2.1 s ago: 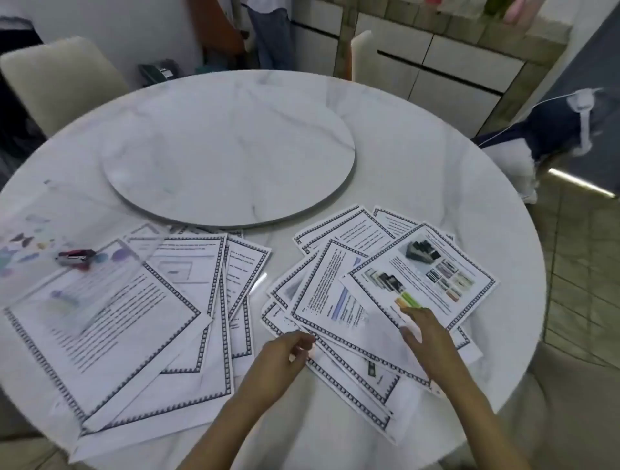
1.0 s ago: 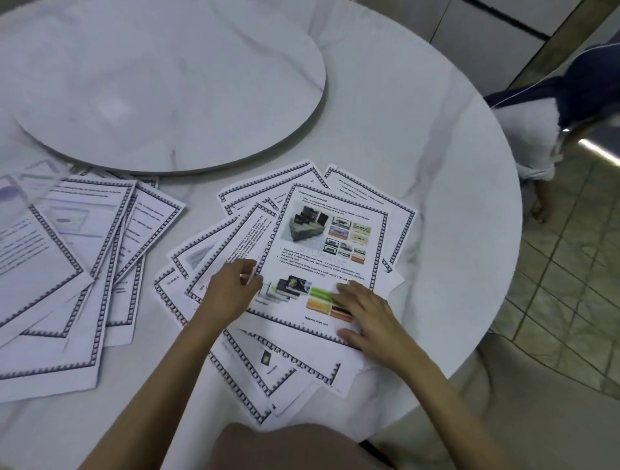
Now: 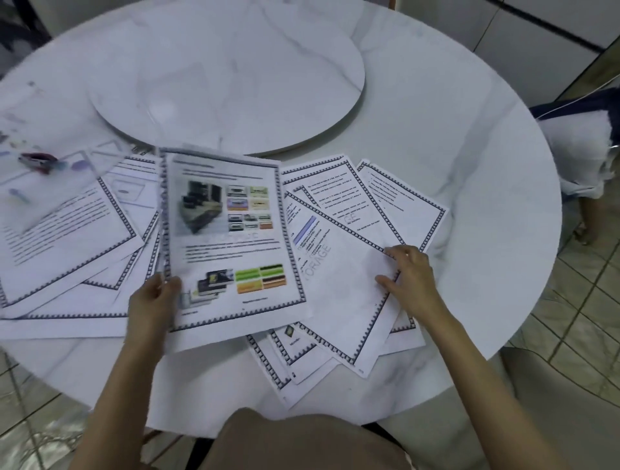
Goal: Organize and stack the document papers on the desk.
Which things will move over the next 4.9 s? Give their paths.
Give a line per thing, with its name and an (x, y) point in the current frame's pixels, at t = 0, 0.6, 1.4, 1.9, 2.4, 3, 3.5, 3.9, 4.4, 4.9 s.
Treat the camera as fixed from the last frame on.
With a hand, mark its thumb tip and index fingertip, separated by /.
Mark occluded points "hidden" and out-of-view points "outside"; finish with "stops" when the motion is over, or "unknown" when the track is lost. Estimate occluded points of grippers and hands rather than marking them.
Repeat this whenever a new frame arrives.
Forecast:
sheet with cassette tape and colored card pictures: (232, 247) (202, 286) (214, 281) (270, 280) (285, 285) (265, 285) (218, 294) (209, 292) (199, 289) (161, 278)
sheet with blue-headed table: (334, 276) (323, 281) (333, 296) (336, 261) (337, 254) (310, 227) hidden hidden hidden hidden
sheet with card reader and microfilm pictures: (239, 223) (239, 223) (239, 223) (239, 223) (239, 223) (239, 223) (315, 263) (308, 260) (354, 213) (254, 238)
left hand: (179, 279)/(186, 275) (145, 321)/(150, 312) (161, 311)/(170, 303) (213, 305)/(221, 298) (241, 306)/(243, 294) (221, 306)/(227, 301) (174, 315)/(175, 306) (158, 314)/(159, 302) (152, 300)/(156, 287) (147, 284)/(161, 279)
right hand: (377, 276)/(385, 248) (377, 265)/(384, 243) (386, 288)/(382, 296) (360, 288)/(350, 293) (342, 291)/(340, 286) (329, 288)/(323, 286) (350, 271)/(367, 256) (347, 265)/(354, 268) (416, 241)/(413, 244) (309, 254)/(308, 263)

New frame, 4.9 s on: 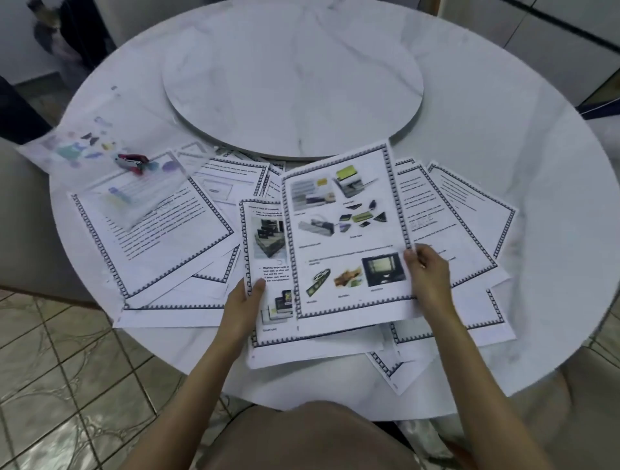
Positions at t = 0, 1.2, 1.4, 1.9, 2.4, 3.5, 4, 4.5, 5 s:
sheet with card reader and microfilm pictures: (347, 235) (303, 281) (299, 280) (266, 289) (271, 303) hidden hidden hidden hidden
sheet of bulleted text: (433, 225) (420, 232) (424, 235) (443, 204) (352, 255) (294, 285) (297, 289) (304, 302) (303, 309)
sheet with two building and server photos: (465, 315) (465, 315) (465, 315) (465, 315) (465, 315) (434, 268) (438, 269) (450, 263) (452, 259)
left hand: (262, 277)/(266, 273) (280, 294)/(274, 289) (276, 298)/(276, 298) (249, 313)/(249, 306) (274, 310)/(277, 302) (241, 300)/(238, 292) (245, 298)/(241, 294) (251, 312)/(245, 306) (235, 315)/(212, 305)
right hand: (406, 250)/(403, 258) (465, 258)/(486, 236) (478, 243)/(477, 242) (497, 228)/(496, 235) (410, 256)/(401, 259) (472, 281)/(495, 270) (474, 282)/(500, 270) (494, 276)/(501, 272) (505, 264)/(502, 257)

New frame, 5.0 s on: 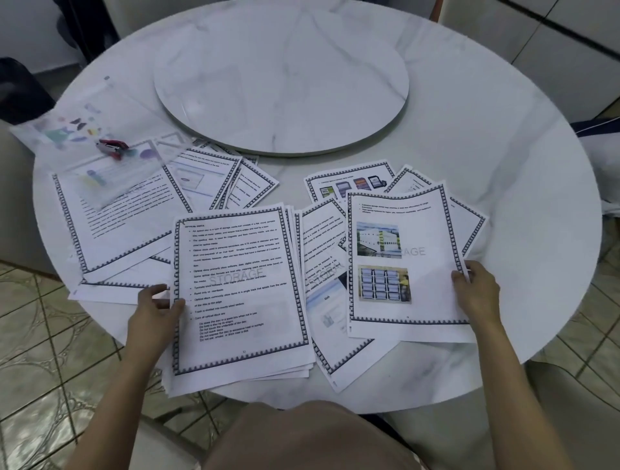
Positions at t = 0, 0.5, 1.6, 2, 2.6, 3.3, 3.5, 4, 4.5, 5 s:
sheet of bulleted text: (240, 296) (202, 265) stops
sheet with two building and server photos: (407, 262) (391, 223) (283, 275) (283, 276) (280, 269) (274, 266) (266, 268) (260, 269) (264, 270) (269, 269)
mostly blank sheet with STORAGE watermark: (465, 221) (465, 221) (465, 221) (415, 238) (445, 250) (501, 295) stops
sheet with text and black monitor picture: (327, 291) (327, 291) (327, 291) (327, 291) (327, 291) (327, 291) (351, 279) (370, 238) (450, 220) (448, 245)
left hand: (182, 296)/(164, 286) (218, 260)/(227, 251) (232, 284)/(233, 277) (227, 284)/(230, 277) (217, 278)/(219, 272) (214, 278)/(218, 272) (208, 280)/(208, 274) (204, 283)/(206, 277) (208, 282)/(209, 277) (211, 282)/(217, 279)
right hand: (458, 270)/(458, 263) (435, 250)/(429, 246) (375, 260)/(370, 255) (412, 274)/(432, 258) (469, 292)/(474, 264) (373, 255)/(384, 234) (356, 260)/(376, 237) (410, 220)/(408, 222) (491, 224)/(491, 220) (500, 253)/(504, 252)

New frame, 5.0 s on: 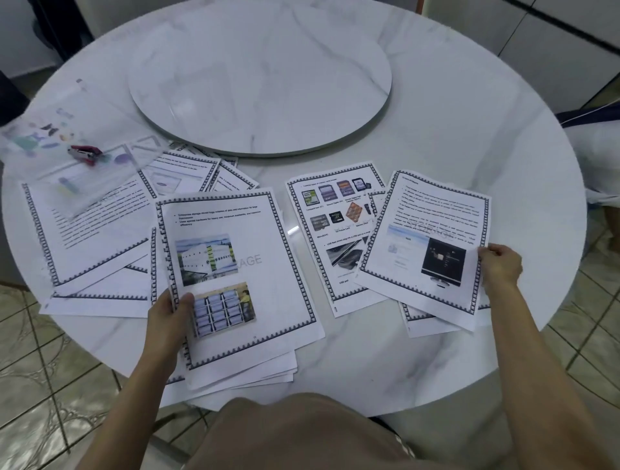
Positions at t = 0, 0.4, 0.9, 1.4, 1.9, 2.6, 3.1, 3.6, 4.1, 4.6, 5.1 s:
sheet with card reader and microfilm pictures: hidden hidden hidden hidden hidden (236, 288) (236, 288) (234, 287) (286, 211) (149, 304) (146, 324)
sheet of bulleted text: (165, 278) (165, 278) (227, 306) (193, 292) (196, 285) (370, 260) (300, 281) stops
sheet with two building and server photos: (237, 279) (214, 272) (141, 278) (122, 291) (136, 295) (98, 308) (94, 310) (96, 310) (115, 316) (58, 340) hidden
sheet with text and black monitor picture: (428, 244) (407, 244) stops
left hand: (188, 290)/(194, 287) (166, 290)/(171, 281) (94, 307)/(97, 298) (67, 319)/(74, 311) (78, 319)/(85, 308) (48, 340)/(57, 333) (43, 338)/(52, 331) (38, 341)/(49, 334) (52, 340)/(62, 332) (51, 337)/(73, 333) (67, 337)/(75, 328)
right hand: (484, 249)/(489, 248) (405, 231)/(412, 223) (263, 272)/(287, 256) (270, 276)/(288, 260) (302, 251)/(301, 255) (448, 250)/(457, 242) (295, 267)/(305, 259) (291, 276)/(295, 271) (351, 214)/(355, 209) (200, 264)/(201, 260) (247, 263)/(256, 251)

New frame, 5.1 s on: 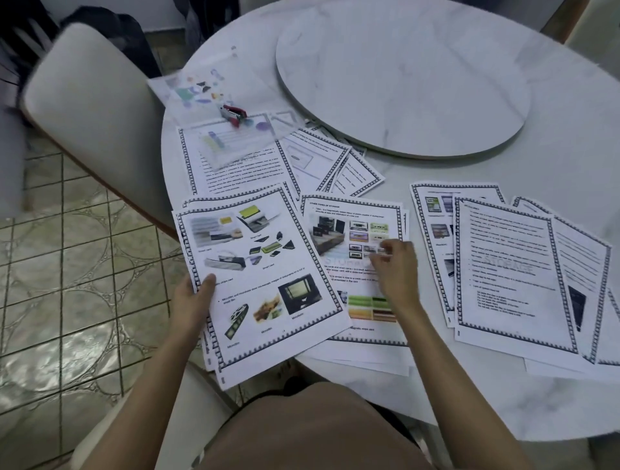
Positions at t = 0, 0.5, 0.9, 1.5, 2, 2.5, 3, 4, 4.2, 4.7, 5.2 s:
sheet with cassette tape and colored card pictures: (354, 268) (363, 265) (378, 262) (447, 215) (364, 256) (272, 306) (234, 302) (249, 295) (271, 293) hidden hidden
sheet with blue-headed table: hidden hidden hidden (345, 286) (345, 286) (345, 286) (374, 276) (402, 227) (372, 244) (325, 287) (322, 292)
sheet with card reader and microfilm pictures: (262, 281) (262, 281) (264, 282) (238, 281) (240, 292) hidden hidden hidden hidden hidden hidden
left hand: (212, 273)/(214, 267) (213, 269)/(216, 267) (215, 270)/(218, 269) (193, 274)/(194, 272) (209, 281)/(210, 277) (207, 288)/(209, 283) (176, 290)/(177, 286) (191, 278)/(192, 274) (218, 271)/(218, 267) (255, 263)/(267, 258) (269, 273)/(267, 263)
right hand: (373, 251)/(381, 243) (391, 263)/(409, 253) (413, 254)/(412, 252) (498, 207)/(495, 204) (389, 217)/(385, 213) (315, 245)/(310, 242) (414, 265)/(439, 257) (456, 216)/(453, 218) (423, 225)/(423, 232) (374, 253)/(373, 263) (390, 254)/(386, 250)

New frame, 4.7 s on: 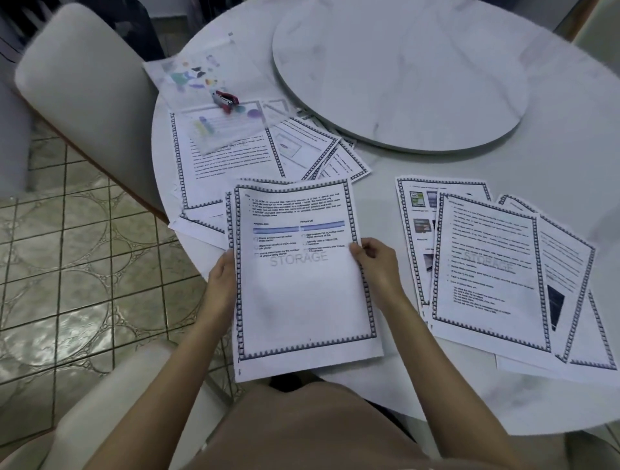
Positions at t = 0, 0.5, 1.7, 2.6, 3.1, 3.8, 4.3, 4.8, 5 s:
sheet with blue-headed table: (302, 274) (300, 279) (350, 270) (364, 292) (365, 290) hidden hidden hidden hidden
sheet of bulleted text: (489, 271) (489, 271) (520, 280) (548, 276) (535, 248) (417, 277) (390, 248) (434, 249) (429, 236)
sheet with text and black monitor picture: (564, 271) (564, 271) (564, 271) (564, 271) (564, 271) (564, 271) (564, 271) (536, 272) (535, 273)
left hand: (231, 245)/(245, 243) (245, 257)/(245, 247) (307, 243)/(306, 230) (326, 260)/(325, 252) (327, 258)/(330, 253) (327, 260)/(330, 252) (307, 231)/(302, 218) (341, 228)/(338, 219) (336, 219)/(331, 209)
right hand: (351, 243)/(349, 252) (368, 244)/(365, 240) (524, 291)/(560, 295) (574, 288)/(562, 300) (556, 270)/(541, 276) (424, 280)/(417, 287) (531, 299)/(525, 292) (555, 316)/(595, 325) (551, 317)/(594, 325)

